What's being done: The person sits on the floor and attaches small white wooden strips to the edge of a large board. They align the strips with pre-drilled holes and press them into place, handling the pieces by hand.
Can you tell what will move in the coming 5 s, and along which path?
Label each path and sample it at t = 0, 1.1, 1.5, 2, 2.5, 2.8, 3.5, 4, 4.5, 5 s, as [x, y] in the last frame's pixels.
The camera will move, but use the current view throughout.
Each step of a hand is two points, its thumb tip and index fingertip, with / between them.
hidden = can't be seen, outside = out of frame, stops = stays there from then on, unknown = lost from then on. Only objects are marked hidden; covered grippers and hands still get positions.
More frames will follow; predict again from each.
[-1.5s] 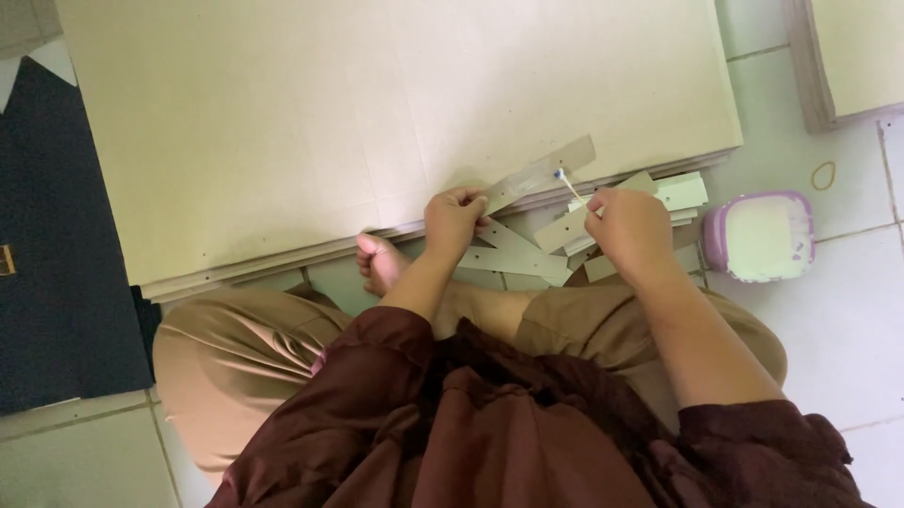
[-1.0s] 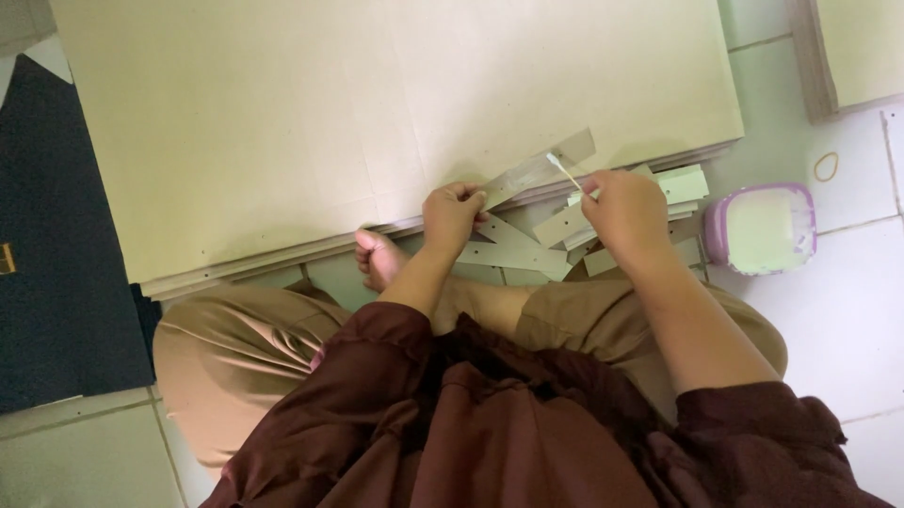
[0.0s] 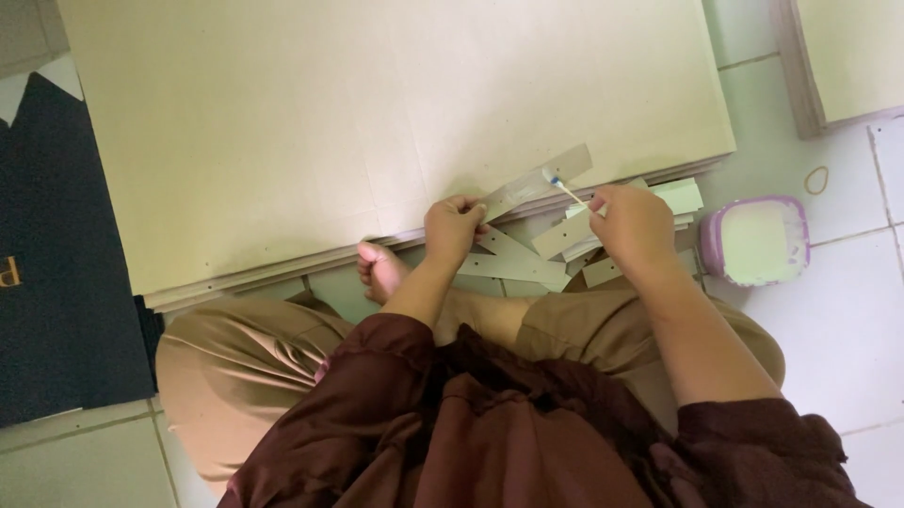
white strip with two holes: [534, 182] [536, 177] [535, 178] [536, 179] [535, 179] [534, 182] [554, 166] [524, 239] [703, 145] [527, 48]
small white glue brush with blue tip: [571, 195] [563, 200] [566, 198] [543, 212] [536, 206] [537, 212] [662, 243] [794, 275] stops
left hand: [482, 211]/[482, 205] [482, 208]/[485, 203] [482, 210]/[483, 204] [483, 209]/[485, 204] [483, 210]/[484, 204] [482, 209]/[483, 204] [480, 250]/[493, 225] [537, 338]/[538, 296] [366, 449]/[363, 438] [267, 459]/[336, 432]
right hand: [594, 214]/[595, 215] [577, 222]/[580, 218] [579, 220]/[584, 217] [558, 231]/[558, 224] [553, 227]/[553, 218] [560, 229]/[557, 224] [759, 214]/[778, 196] [500, 333]/[502, 274] [617, 269]/[621, 225] [479, 185]/[488, 125]

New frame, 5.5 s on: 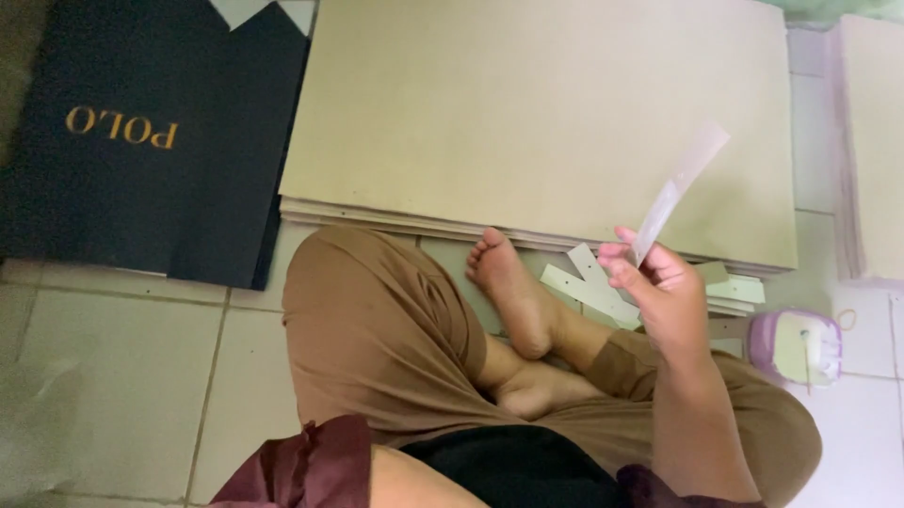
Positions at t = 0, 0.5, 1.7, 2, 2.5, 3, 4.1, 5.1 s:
white strip with two holes: [675, 188] [506, 170] [438, 228] [425, 243] [418, 242] [418, 243] [416, 241] [407, 242]
left hand: [491, 373]/[485, 387] [392, 489]/[396, 494] [370, 255]/[375, 245] [373, 250]/[378, 240] [377, 252]/[377, 243] [377, 250]/[377, 245] [374, 247]/[374, 242] [379, 243]/[377, 234]
right hand: [611, 267]/[620, 231] [512, 237]/[512, 217] [457, 261]/[467, 223] [453, 263]/[450, 231] [447, 264]/[441, 231] [445, 263]/[442, 232] [439, 249]/[439, 224] [353, 235]/[358, 222]

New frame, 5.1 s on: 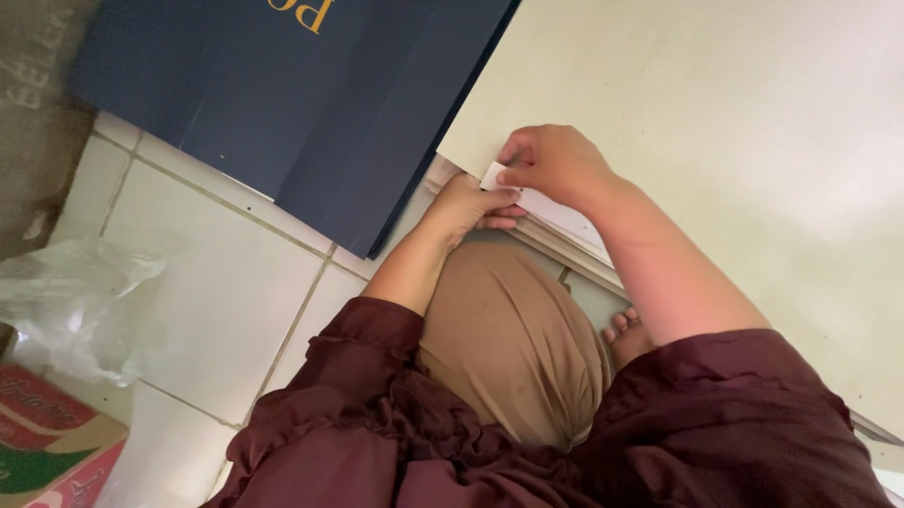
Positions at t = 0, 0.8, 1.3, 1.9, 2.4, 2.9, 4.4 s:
white strip with two holes: [551, 210] [562, 194] [548, 209] stops
left hand: [518, 196]/[512, 178] [509, 210]/[508, 185] [500, 202]/[497, 188] [499, 201]/[498, 188] [497, 195]/[495, 188] [494, 183]/[490, 181] [492, 208]/[489, 186]
right hand: [498, 180]/[506, 164] [612, 239]/[630, 217] [592, 252]/[616, 222] [588, 254]/[609, 227] stops

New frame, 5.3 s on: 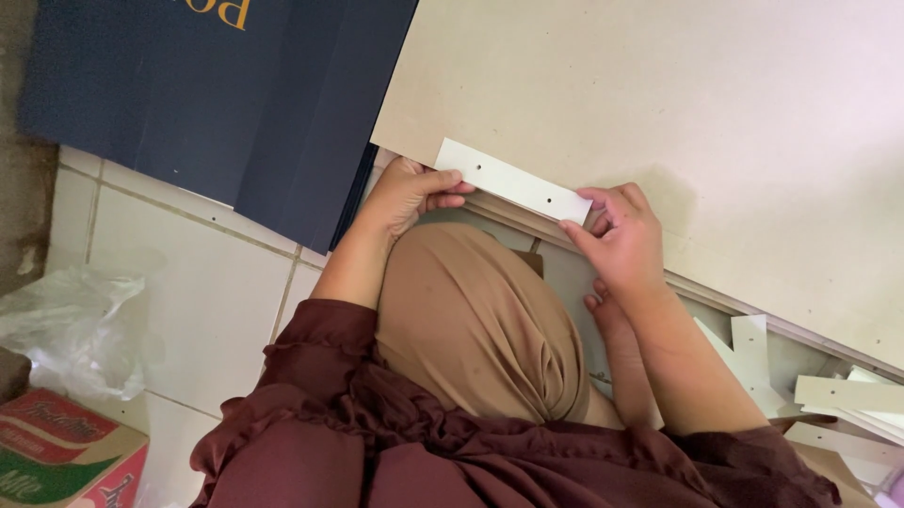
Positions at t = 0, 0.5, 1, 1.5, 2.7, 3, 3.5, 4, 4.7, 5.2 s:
left hand: [460, 179]/[459, 161] [459, 176]/[460, 162] [459, 177]/[459, 163] [458, 176]/[459, 163] [448, 163]/[441, 164] [448, 163]/[441, 164] [447, 161]/[441, 162] stops
right hand: [567, 223]/[585, 194] [566, 224]/[584, 195] [565, 227]/[582, 196] [565, 227]/[581, 195] [578, 212]/[589, 200] [579, 210]/[589, 200] [581, 208]/[590, 201] [579, 208]/[588, 201] [586, 198]/[590, 198] [583, 202]/[588, 200]

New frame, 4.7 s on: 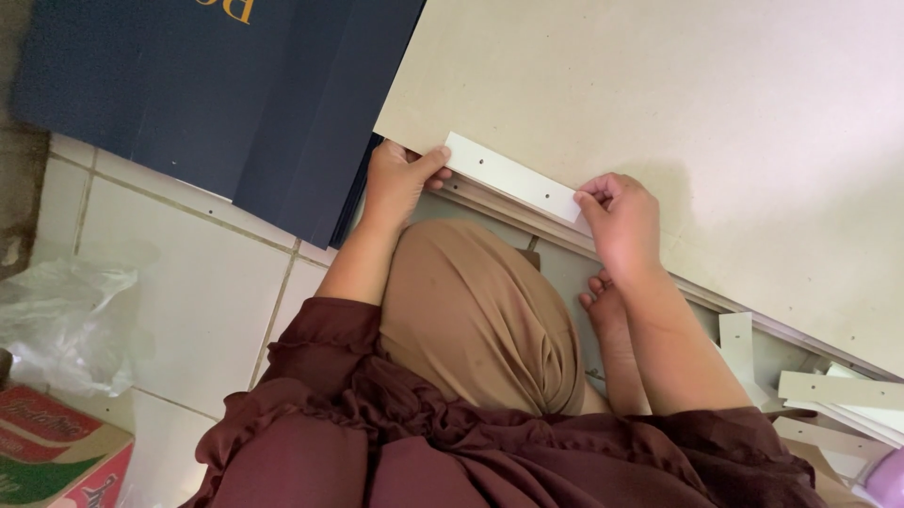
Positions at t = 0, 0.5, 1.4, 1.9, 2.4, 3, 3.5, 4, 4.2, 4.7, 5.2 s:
left hand: [447, 151]/[439, 153] [448, 152]/[440, 153] [445, 147]/[438, 140] [440, 149]/[445, 149] [433, 153]/[456, 155] [434, 149]/[447, 158] [442, 149]/[466, 154] [462, 161]/[453, 150] [464, 162]/[456, 153] [466, 164]/[461, 155] [437, 148]/[464, 157]
right hand: [578, 197]/[583, 197] [576, 200]/[580, 198] [574, 203]/[583, 200] [561, 177]/[559, 168] [476, 138]/[464, 143] [470, 150]/[470, 143] [469, 148]/[468, 145] [530, 141]/[522, 132] [515, 161]/[511, 153] [506, 173]/[498, 147] [475, 157]/[462, 146]

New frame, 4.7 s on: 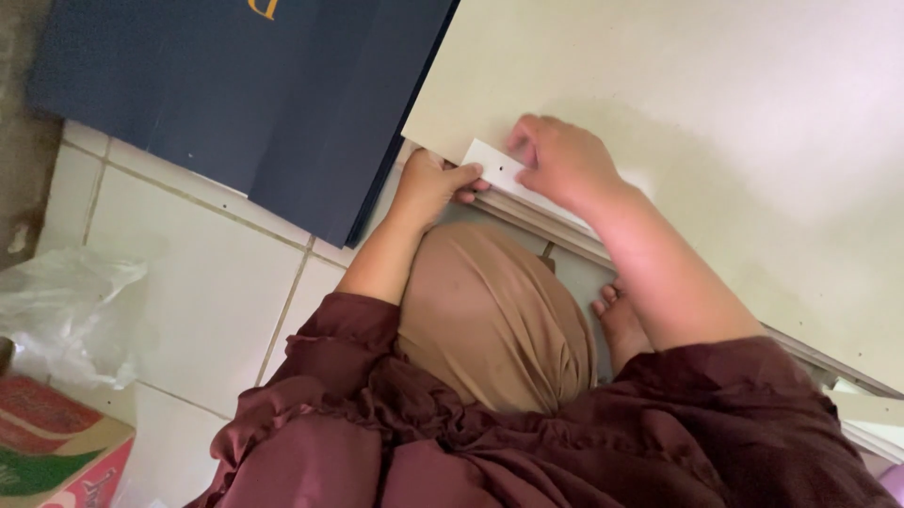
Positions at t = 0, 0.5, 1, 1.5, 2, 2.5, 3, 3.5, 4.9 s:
white strip with two holes: [534, 188] [531, 192] [533, 189] [628, 159] [528, 181] [527, 181] [521, 180] stops
left hand: [483, 167]/[477, 158] [457, 151]/[482, 160] [449, 152]/[479, 162] [449, 150]/[461, 155] [464, 168]/[469, 154] [469, 172]/[467, 156] [467, 171]/[465, 158] [465, 168]/[465, 157] [463, 157]/[462, 148]
right hand: [523, 178]/[516, 152] [493, 161]/[481, 149] [489, 158]/[485, 147] [723, 111]/[718, 64] [592, 216]/[597, 199] [589, 212]/[595, 196] [584, 213]/[589, 194] [583, 213]/[587, 194] [582, 205]/[585, 192]

